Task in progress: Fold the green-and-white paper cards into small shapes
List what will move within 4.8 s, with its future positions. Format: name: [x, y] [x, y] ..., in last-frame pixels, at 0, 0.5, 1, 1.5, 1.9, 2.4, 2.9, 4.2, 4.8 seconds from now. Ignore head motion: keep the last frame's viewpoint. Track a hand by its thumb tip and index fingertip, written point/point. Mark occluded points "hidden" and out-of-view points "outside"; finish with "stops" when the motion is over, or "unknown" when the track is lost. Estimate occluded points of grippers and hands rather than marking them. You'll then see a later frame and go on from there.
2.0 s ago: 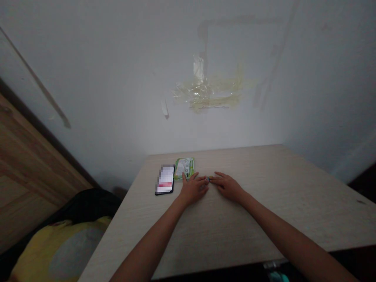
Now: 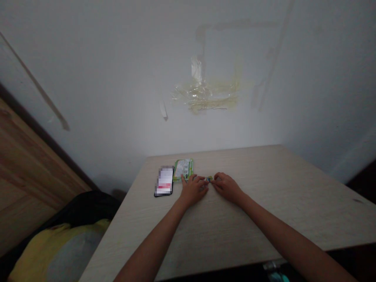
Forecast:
right hand: [214, 185]/[211, 184] [214, 185]/[211, 185] [214, 182]/[212, 181] [216, 180]/[213, 178] [216, 181]/[212, 179] [215, 182]/[211, 183] [214, 185]/[210, 185] [215, 182]/[213, 180] [216, 181]/[212, 176]

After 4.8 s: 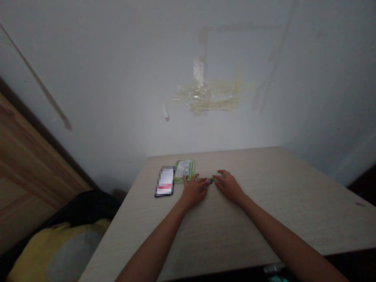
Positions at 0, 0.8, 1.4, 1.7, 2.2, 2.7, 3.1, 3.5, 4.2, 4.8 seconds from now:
left hand: [207, 189]/[211, 183] [210, 190]/[213, 187] [209, 188]/[211, 183] [208, 187]/[210, 183] [207, 187]/[210, 184] [205, 185]/[206, 181] [204, 185]/[206, 181] [204, 186]/[205, 183] stops
right hand: [217, 182]/[213, 177] [218, 184]/[214, 182] [217, 186]/[213, 185] [217, 184]/[212, 181] [221, 181]/[217, 176] [220, 179]/[216, 177] [219, 181]/[216, 179] [219, 183]/[215, 181] stops

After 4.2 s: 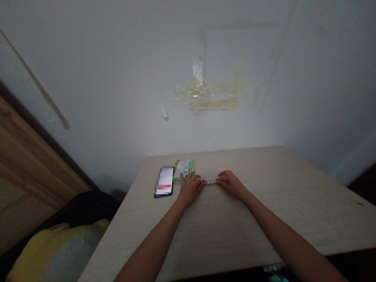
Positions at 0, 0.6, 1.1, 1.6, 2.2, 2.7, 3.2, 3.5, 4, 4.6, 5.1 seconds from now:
left hand: [203, 184]/[204, 183] [203, 184]/[203, 185] [203, 183]/[202, 184] [205, 187]/[212, 185] [206, 187]/[209, 182] stops
right hand: [218, 182]/[216, 181] [217, 181]/[217, 182] [217, 180]/[217, 180] [218, 180]/[216, 178] [219, 181]/[215, 179] [218, 182]/[213, 181] [219, 183]/[214, 179] [219, 184]/[213, 181] [218, 183]/[212, 181] [217, 181]/[210, 177] [216, 180]/[209, 174]

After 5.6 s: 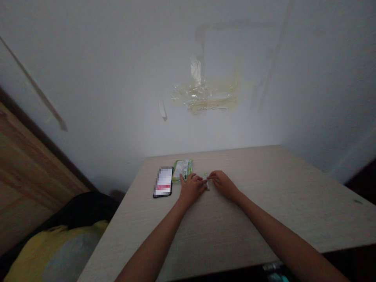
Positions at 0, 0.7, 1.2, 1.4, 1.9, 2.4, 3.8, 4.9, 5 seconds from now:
right hand: [215, 180]/[210, 177] [214, 181]/[209, 179] [213, 183]/[209, 183] [214, 186]/[209, 187] [216, 189]/[211, 190] [216, 189]/[210, 184] [213, 181]/[211, 179] [213, 179]/[209, 173] [214, 180]/[210, 174]

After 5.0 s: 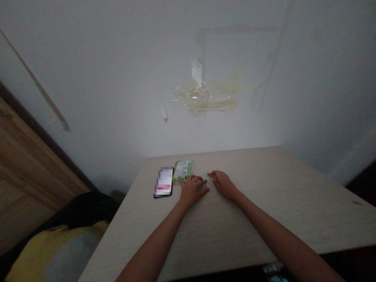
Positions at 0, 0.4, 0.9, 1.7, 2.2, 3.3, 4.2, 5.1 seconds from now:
right hand: [214, 180]/[210, 175] [215, 183]/[210, 178] [215, 183]/[209, 179] [215, 186]/[210, 183] [214, 188]/[210, 186] [212, 192]/[210, 193] [215, 184]/[211, 183] [214, 179]/[207, 175]

